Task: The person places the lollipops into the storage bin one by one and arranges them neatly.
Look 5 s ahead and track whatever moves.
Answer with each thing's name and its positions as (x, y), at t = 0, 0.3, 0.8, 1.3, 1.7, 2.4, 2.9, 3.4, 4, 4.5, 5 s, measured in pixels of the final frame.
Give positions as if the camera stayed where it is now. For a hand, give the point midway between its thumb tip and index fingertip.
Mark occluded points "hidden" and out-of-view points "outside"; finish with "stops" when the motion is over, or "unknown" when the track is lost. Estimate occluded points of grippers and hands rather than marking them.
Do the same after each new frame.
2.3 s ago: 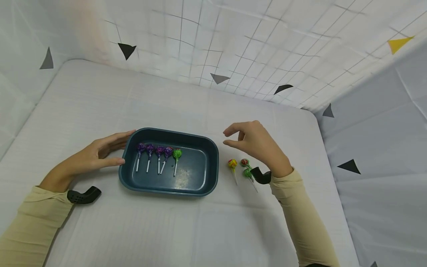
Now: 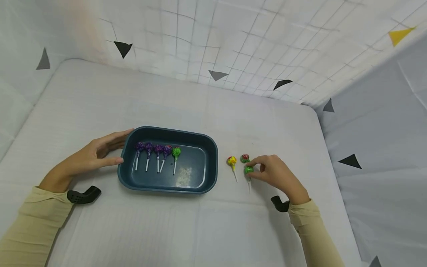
green lollipop: (249, 174) (247, 174) (244, 168) (242, 164) (237, 159) (229, 155) (221, 153) (212, 153) (201, 154) (189, 156) (186, 160)
right hand: (251, 173) (250, 172) (248, 167) (245, 162) (241, 158) (233, 153) (224, 151) (214, 150) (204, 151) (194, 151) (191, 150)

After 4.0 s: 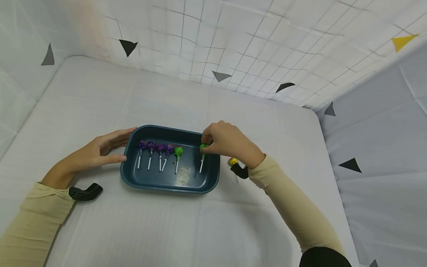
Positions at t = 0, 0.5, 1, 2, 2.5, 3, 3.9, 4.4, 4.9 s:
green lollipop: (204, 154) (192, 156) (189, 159) (187, 160) (186, 160) (186, 160) (187, 157) stops
right hand: (207, 151) (196, 151) (194, 150) (191, 151) (190, 151) (191, 151) (193, 149) (208, 148) (227, 151)

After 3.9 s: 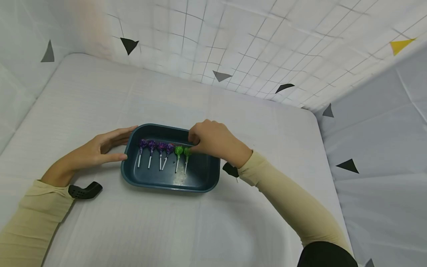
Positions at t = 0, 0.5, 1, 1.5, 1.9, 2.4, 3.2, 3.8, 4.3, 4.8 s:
green and red lollipop: hidden (248, 162) (248, 162) (248, 162) (248, 162) (247, 160) (246, 164) (246, 163) (245, 159) (243, 153)
right hand: (194, 148) (209, 148) (228, 150) (240, 153) (246, 157) (251, 161) (250, 161) (251, 160) (250, 156) (249, 151)

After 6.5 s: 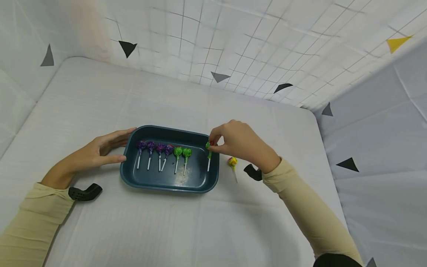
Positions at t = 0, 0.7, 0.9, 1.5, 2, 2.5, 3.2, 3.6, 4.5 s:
green and red lollipop: (209, 151) (201, 156) (199, 157) (197, 159) stops
right hand: (214, 148) (205, 151) (204, 152) (202, 154) (202, 154) (201, 154) (200, 154) (200, 154) (220, 148)

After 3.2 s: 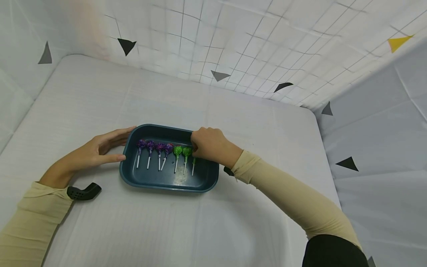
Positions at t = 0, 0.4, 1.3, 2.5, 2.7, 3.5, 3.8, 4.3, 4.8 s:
right hand: (200, 154) (200, 154) (220, 148) (236, 161) (235, 163) (235, 163) (236, 163) (236, 160) (236, 157)

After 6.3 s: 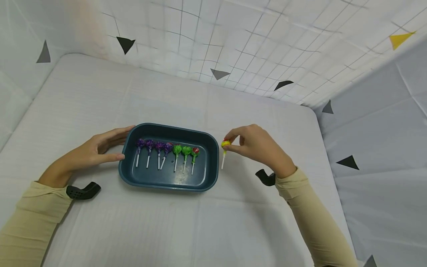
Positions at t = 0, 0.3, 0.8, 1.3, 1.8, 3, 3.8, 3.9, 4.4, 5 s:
yellow lollipop: (225, 149) (221, 149) (215, 150) (209, 153) (205, 155) (203, 159) stops
right hand: (229, 147) (225, 146) (218, 148) (212, 150) (211, 153) (207, 148) stops

